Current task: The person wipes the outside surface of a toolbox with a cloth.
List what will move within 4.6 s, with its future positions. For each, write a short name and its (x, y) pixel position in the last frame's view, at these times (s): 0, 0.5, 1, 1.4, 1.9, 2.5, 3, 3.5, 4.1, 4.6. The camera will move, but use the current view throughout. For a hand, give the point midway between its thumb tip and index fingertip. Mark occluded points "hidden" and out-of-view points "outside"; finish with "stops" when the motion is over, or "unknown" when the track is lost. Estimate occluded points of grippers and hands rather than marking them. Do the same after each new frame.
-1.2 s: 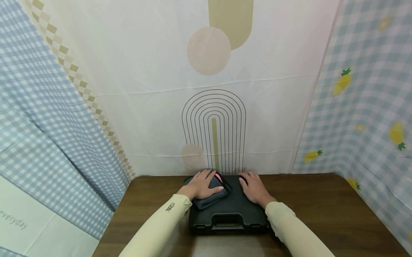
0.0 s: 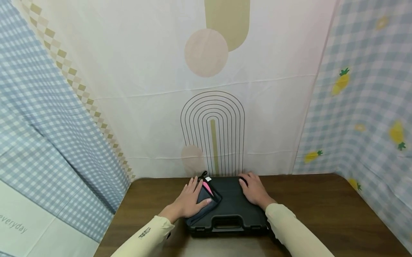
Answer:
dark gray folded cloth with pink lining: (202, 201) (198, 227) (198, 228) (205, 227) (219, 226) (219, 225) (219, 219) (219, 206) (220, 193) (217, 189)
left hand: (208, 189) (207, 212) (210, 219) (224, 220) (242, 227) (241, 222) (241, 213) (239, 198) (235, 183) (231, 179)

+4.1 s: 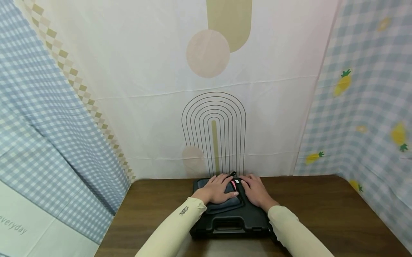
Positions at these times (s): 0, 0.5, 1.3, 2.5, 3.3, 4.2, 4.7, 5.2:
dark gray folded cloth with pink lining: (221, 194) (218, 191) (210, 186) (200, 194) (199, 225) (199, 228) (209, 229) (216, 229)
left hand: (236, 184) (232, 180) (214, 174) (198, 181) (196, 203) (214, 220) (228, 222) (238, 221)

